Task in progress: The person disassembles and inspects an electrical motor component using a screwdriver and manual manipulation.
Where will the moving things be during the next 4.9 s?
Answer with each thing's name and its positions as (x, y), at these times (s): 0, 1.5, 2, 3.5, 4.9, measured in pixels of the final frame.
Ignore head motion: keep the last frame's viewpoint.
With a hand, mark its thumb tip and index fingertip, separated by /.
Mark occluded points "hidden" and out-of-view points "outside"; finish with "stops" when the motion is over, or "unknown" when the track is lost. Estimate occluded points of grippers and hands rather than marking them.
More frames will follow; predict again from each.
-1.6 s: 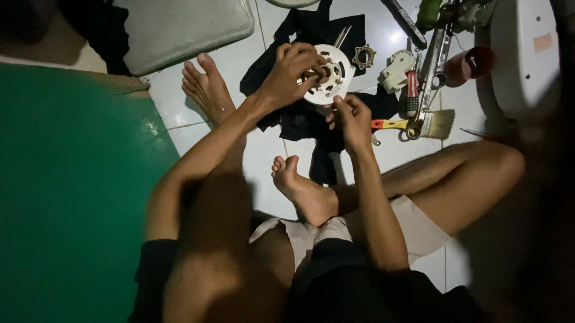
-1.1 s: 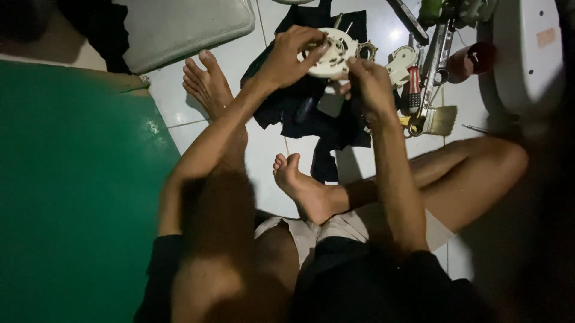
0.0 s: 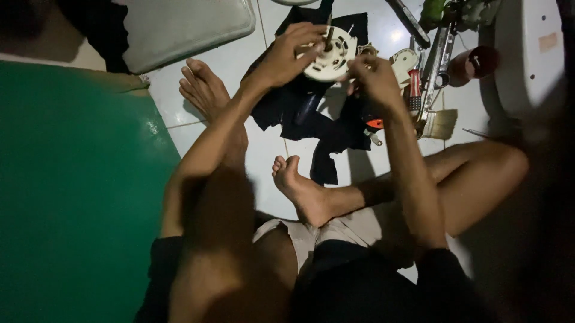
round white electric motor: (328, 57) (327, 70) stops
left hand: (321, 48)/(325, 44) (322, 72)/(325, 67) (323, 75)/(326, 68) (323, 75)/(326, 68) (314, 104)/(332, 53)
right hand: (352, 62)/(349, 66) (338, 89)/(344, 86) (340, 89)/(344, 87) (336, 93)/(343, 87) (339, 94)/(340, 86)

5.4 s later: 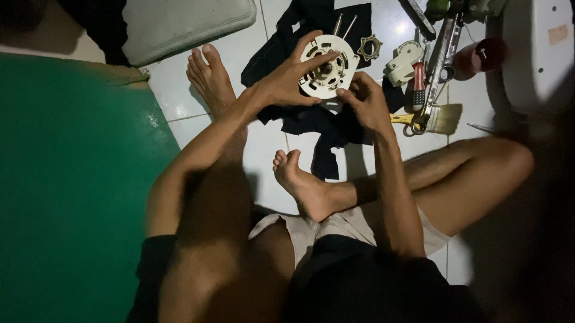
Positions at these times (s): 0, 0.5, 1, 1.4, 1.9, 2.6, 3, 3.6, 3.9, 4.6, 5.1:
right hand: (339, 93)/(342, 83) (337, 94)/(343, 86) (345, 87)/(348, 79) (396, 120)/(403, 113) (341, 151)/(331, 125) (381, 110)/(382, 102) (384, 106)/(384, 103) (325, 93)/(326, 86) (317, 92)/(319, 84) (320, 93)/(321, 89) (317, 92)/(318, 83)

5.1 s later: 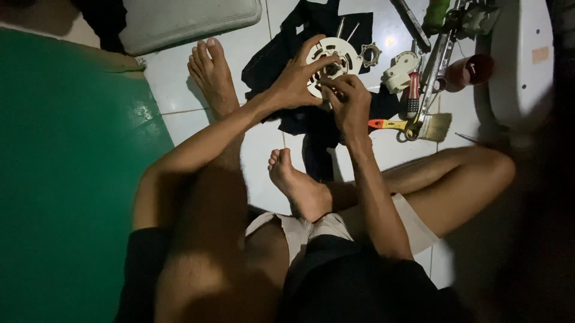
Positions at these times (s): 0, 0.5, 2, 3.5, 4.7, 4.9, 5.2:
long black-handled screwdriver: hidden hidden hidden (335, 121) (449, 103) (418, 95) (408, 91)
left hand: (326, 104)/(338, 61) (322, 100)/(338, 61) (330, 104)/(340, 60) (326, 95)/(333, 47) (326, 101)/(343, 58) stops
right hand: (323, 90)/(324, 81) (318, 93)/(329, 83) (322, 87)/(330, 84) (342, 106)/(341, 101) (474, 115)/(496, 103) (432, 102)/(452, 84) (419, 93)/(439, 76)

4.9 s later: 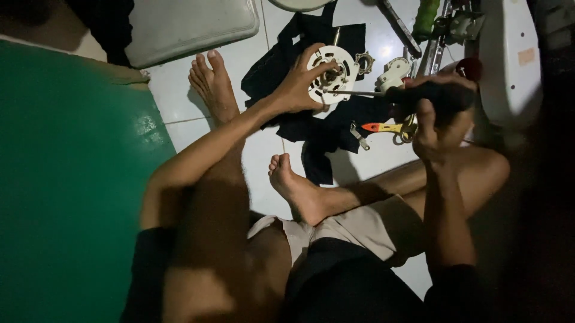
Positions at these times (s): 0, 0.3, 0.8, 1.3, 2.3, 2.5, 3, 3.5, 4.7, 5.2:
long black-handled screwdriver: (409, 95) (400, 92) (398, 91) (381, 86) (361, 73) (347, 80) (292, 120) (315, 121) (407, 64) (378, 63)
left hand: (323, 107)/(337, 67) (322, 107)/(338, 68) (321, 107)/(337, 68) (322, 109)/(337, 68) (329, 109)/(338, 63) (332, 109)/(338, 61) (328, 107)/(342, 69) (327, 99)/(326, 54) (327, 107)/(332, 57) (330, 110)/(338, 61)
right hand: (422, 99)/(440, 82) (409, 91)/(427, 74) (406, 91)/(423, 74) (392, 98)/(401, 59) (328, 78)/(343, 52) (349, 87)/(337, 52) (312, 127)/(303, 70) (291, 151)/(284, 136) (380, 72)/(483, 38) (357, 82)/(413, 43)

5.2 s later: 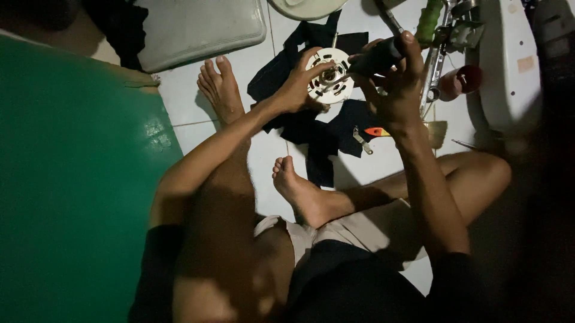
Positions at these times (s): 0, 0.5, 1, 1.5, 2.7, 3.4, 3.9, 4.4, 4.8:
long black-handled screwdriver: (370, 62) (370, 62) (369, 63) (352, 57) (355, 62) (347, 64) (351, 61) (343, 62) (350, 57)
right hand: (352, 83)/(402, 41) (352, 79)/(399, 41) (351, 82)/(396, 46) (346, 66)/(348, 28) (330, 67)/(337, 27) (341, 78)/(338, 29) (329, 80)/(329, 37) (334, 76)/(329, 42) (322, 79)/(332, 40)

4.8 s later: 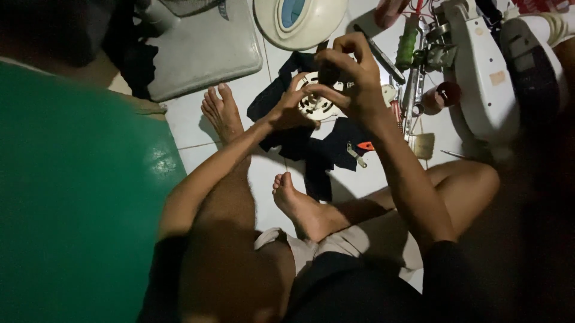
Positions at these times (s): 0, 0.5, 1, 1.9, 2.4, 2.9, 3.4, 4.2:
long black-handled screwdriver: (328, 74) (322, 77) (319, 83) (318, 85) (327, 81) (330, 80) (328, 80) (323, 79)
right hand: (306, 94)/(311, 60) (314, 92)/(312, 58) (316, 92)/(306, 63) (310, 92)/(301, 67) (322, 95)/(309, 58) (309, 93)/(315, 57) (327, 85)/(320, 53) (305, 93)/(311, 55)

